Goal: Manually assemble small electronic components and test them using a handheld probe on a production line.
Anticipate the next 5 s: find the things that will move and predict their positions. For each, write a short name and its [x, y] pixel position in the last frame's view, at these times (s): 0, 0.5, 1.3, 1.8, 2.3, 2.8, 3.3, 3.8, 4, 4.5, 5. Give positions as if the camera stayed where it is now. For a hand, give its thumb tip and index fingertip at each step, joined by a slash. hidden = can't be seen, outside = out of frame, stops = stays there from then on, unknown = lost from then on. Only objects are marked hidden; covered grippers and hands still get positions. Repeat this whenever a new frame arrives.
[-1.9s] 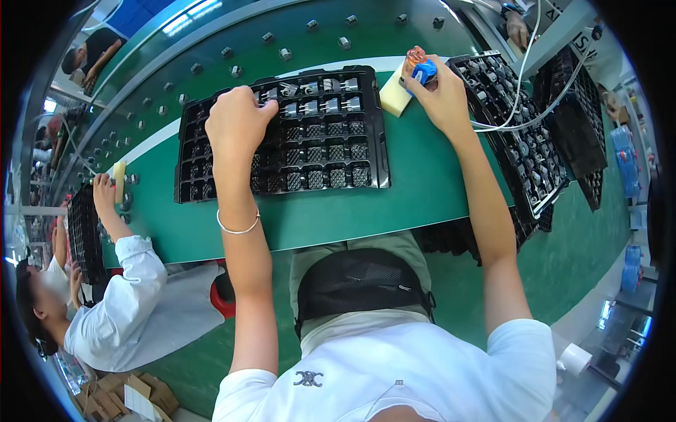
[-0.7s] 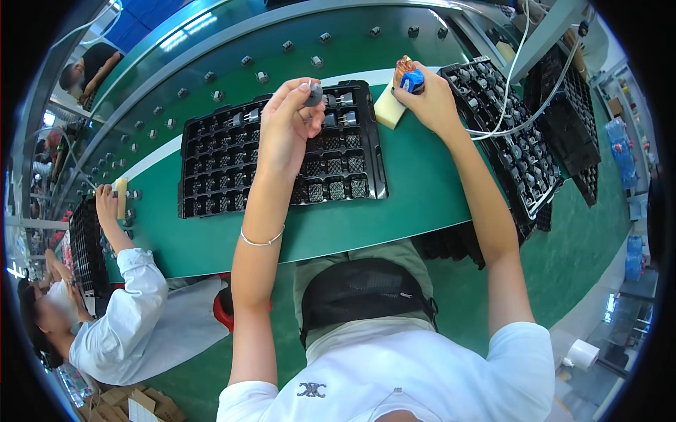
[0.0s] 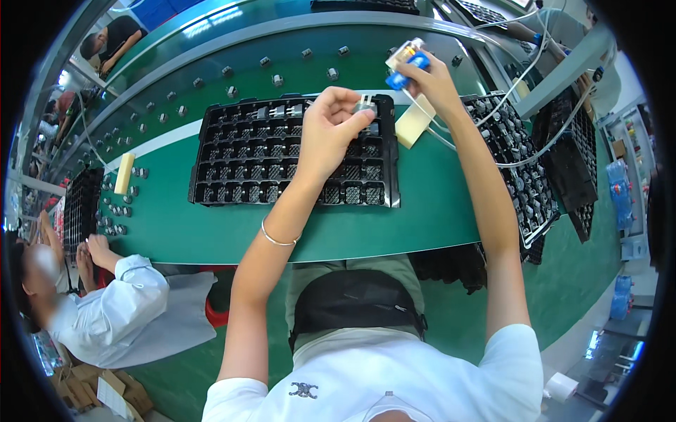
blue handheld test probe with cable: [407, 66] [418, 119] [438, 107] [436, 107] [438, 106] [410, 60] [417, 99] [425, 124] [420, 129] [446, 107] [438, 108]
small gray plug component: [365, 108] [397, 127] hidden hidden hidden hidden [396, 74] stops
small gray plug component: hidden hidden hidden [284, 83] [370, 116] [366, 111] [381, 114] [399, 135] [399, 140] hidden hidden
left hand: [369, 113]/[359, 97] [397, 140]/[386, 122] [270, 106]/[249, 112] [294, 83]/[279, 77] [368, 105]/[383, 113] [367, 110]/[365, 108] [387, 125]/[370, 110] [402, 146]/[388, 135] [406, 152]/[388, 139] [286, 105]/[257, 112] [287, 95]/[272, 97]
right hand: [399, 67]/[401, 65] [413, 120]/[405, 112] [425, 116]/[439, 102] [425, 116]/[437, 101] [424, 114]/[436, 97] [400, 65]/[411, 54] [407, 99]/[397, 90] [420, 122]/[407, 114] [417, 126]/[400, 120] [431, 112]/[444, 99] [424, 118]/[435, 101]

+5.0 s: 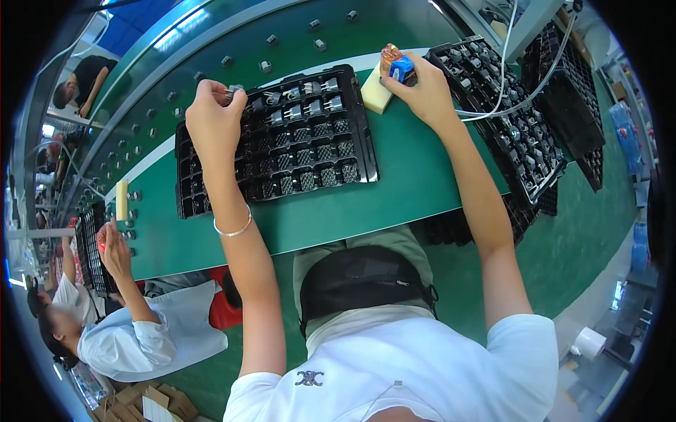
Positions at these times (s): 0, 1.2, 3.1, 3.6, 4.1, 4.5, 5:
blue handheld test probe with cable: [398, 65] [362, 20] [397, 64] [391, 44] [372, 14] [379, 80] [410, 58]
small gray plug component: [235, 94] [284, 93] hidden hidden hidden [347, 33] [347, 33]
small gray plug component: hidden hidden [292, 71] [312, 88] [308, 97] [339, 94] [384, 65]
left hand: [237, 94]/[224, 100] [298, 85]/[310, 76] [296, 79]/[282, 76] [307, 85]/[330, 90] [315, 91]/[325, 92] [351, 104]/[340, 99] [316, 83]/[290, 83]
right hand: [385, 79]/[395, 58] [353, 29]/[361, 17] [384, 78]/[397, 59] [375, 52]/[384, 45] [354, 24]/[367, 17] [369, 77]/[355, 72] [401, 56]/[398, 53]

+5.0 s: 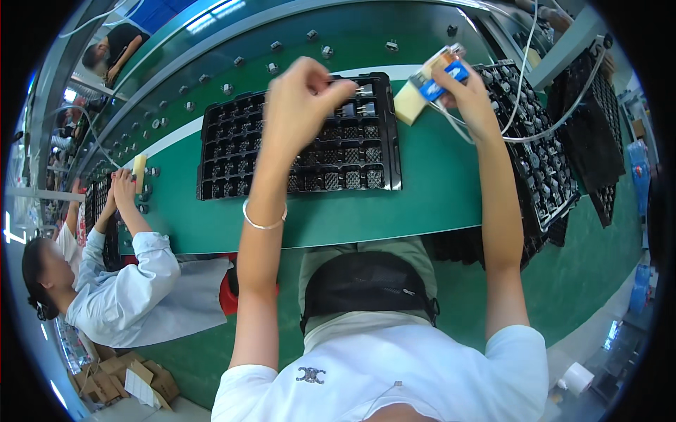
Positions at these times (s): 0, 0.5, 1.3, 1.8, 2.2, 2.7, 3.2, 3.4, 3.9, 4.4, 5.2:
blue handheld test probe with cable: [441, 75] [431, 77] [430, 79] [419, 52] [408, 30] [406, 90] [443, 70] [440, 73] [431, 79] [429, 77] [407, 40]
small gray plug component: [418, 80] hidden hidden hidden hidden [383, 44] stops
small gray plug component: hidden [302, 90] [333, 86] [325, 81] [332, 88] [374, 100] [415, 73] hidden hidden hidden hidden
small gray plug component: hidden hidden hidden hidden hidden hidden hidden hidden [323, 94] [341, 96] [341, 95]
left hand: [348, 88]/[323, 85] [312, 90]/[287, 94] [316, 79]/[331, 88] [310, 79]/[330, 77] [326, 82]/[335, 87] [378, 109]/[364, 101] [337, 95]/[311, 99] [317, 111]/[286, 122] [328, 97]/[308, 93] [338, 96]/[331, 90] [338, 92]/[337, 89]
right hand: [433, 72]/[430, 68] [414, 88]/[428, 77] [414, 91]/[430, 73] [403, 60]/[416, 47] [399, 38]/[411, 28] [393, 88]/[387, 83] [431, 68]/[431, 61] [424, 81]/[438, 71] [415, 90]/[429, 75] [413, 85]/[426, 71] [394, 43]/[398, 39]

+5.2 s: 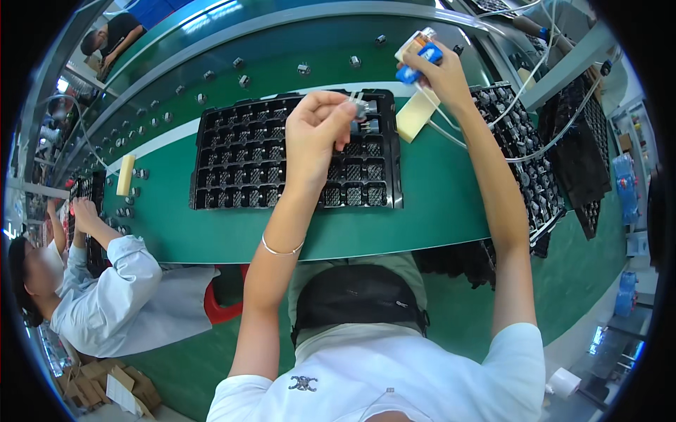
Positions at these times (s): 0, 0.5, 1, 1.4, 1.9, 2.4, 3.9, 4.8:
blue handheld test probe with cable: [418, 58] [422, 121] [451, 99] [436, 99] [436, 99] [427, 46] [421, 121] [434, 98]
small gray plug component: [358, 109] [402, 131] [435, 109] hidden hidden hidden [346, 62] [346, 62]
small gray plug component: hidden hidden hidden hidden [388, 105] [361, 111] [408, 131] hidden
left hand: [353, 105]/[351, 101] [398, 138]/[387, 125] [342, 105]/[307, 111] [333, 97]/[311, 102] [367, 102]/[365, 94] [352, 104]/[359, 106] [399, 136]/[386, 117] [338, 122]/[309, 124]
right hand: [407, 59]/[409, 56] [416, 125]/[401, 112] [435, 103]/[448, 91] [423, 110]/[437, 93] [422, 109]/[437, 92] [413, 54]/[424, 48] [421, 106]/[400, 110] [421, 105]/[434, 92]

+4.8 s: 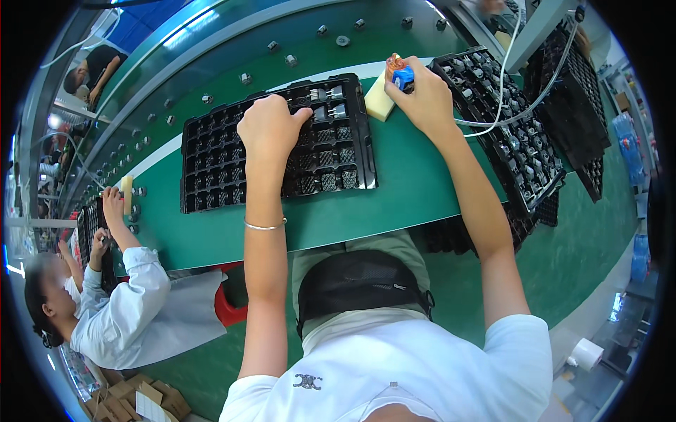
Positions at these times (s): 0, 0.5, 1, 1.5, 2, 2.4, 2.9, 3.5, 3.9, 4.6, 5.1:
blue handheld test probe with cable: [400, 74] [399, 75] [399, 69] [378, 27] [382, 84] [388, 93] [391, 101] [408, 79] [402, 76] [393, 60] [384, 29]
small gray plug component: hidden [332, 94] [299, 92] [311, 99] [332, 98] [345, 107] [359, 116] [386, 89] hidden hidden hidden
left hand: [308, 115]/[282, 120] [335, 101]/[318, 98] [291, 86]/[320, 86] [333, 101]/[326, 93] [354, 109]/[338, 99] [364, 119]/[348, 113] [379, 129]/[360, 115] [323, 93]/[299, 97] [321, 90]/[303, 95] [290, 80]/[304, 87] [292, 88]/[316, 80]
right hand: [388, 84]/[401, 68] [387, 84]/[400, 69] [388, 77]/[397, 67] [368, 34]/[381, 26] [375, 83]/[365, 81] [383, 89]/[371, 87] [392, 100]/[376, 96] [394, 84]/[405, 67] [389, 88]/[401, 71] [381, 68]/[390, 53] [375, 34]/[385, 20]

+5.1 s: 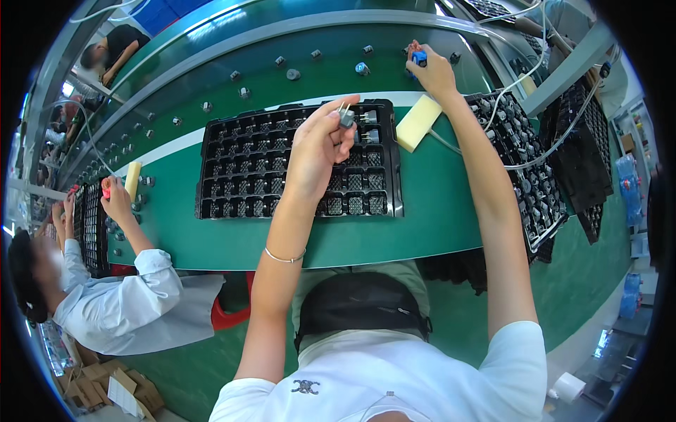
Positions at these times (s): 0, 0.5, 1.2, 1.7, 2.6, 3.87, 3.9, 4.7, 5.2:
blue handheld test probe with cable: [416, 57] [413, 119] [452, 106] [435, 106] [432, 107] [421, 60] [422, 59] [415, 126] [423, 131]
small gray plug component: [345, 117] [385, 133] [432, 111] hidden hidden hidden hidden [398, 75] [398, 75]
small gray plug component: hidden hidden hidden [347, 126] [370, 127] [372, 126] [378, 125] [388, 136] [399, 139]
left hand: [333, 108]/[356, 103] [386, 141]/[382, 126] [355, 133]/[327, 136] [350, 128]/[326, 132] [373, 126]/[362, 122] [373, 126]/[364, 125] [375, 126]/[367, 124] [392, 141]/[381, 134] [400, 148]/[390, 140]
right hand: [407, 61]/[417, 48] [406, 118]/[397, 106] [439, 103]/[444, 93] [421, 114]/[434, 101] [417, 117]/[431, 99] [407, 69]/[415, 60] [406, 67]/[414, 58] [404, 128]/[398, 118] [417, 128]/[402, 121]

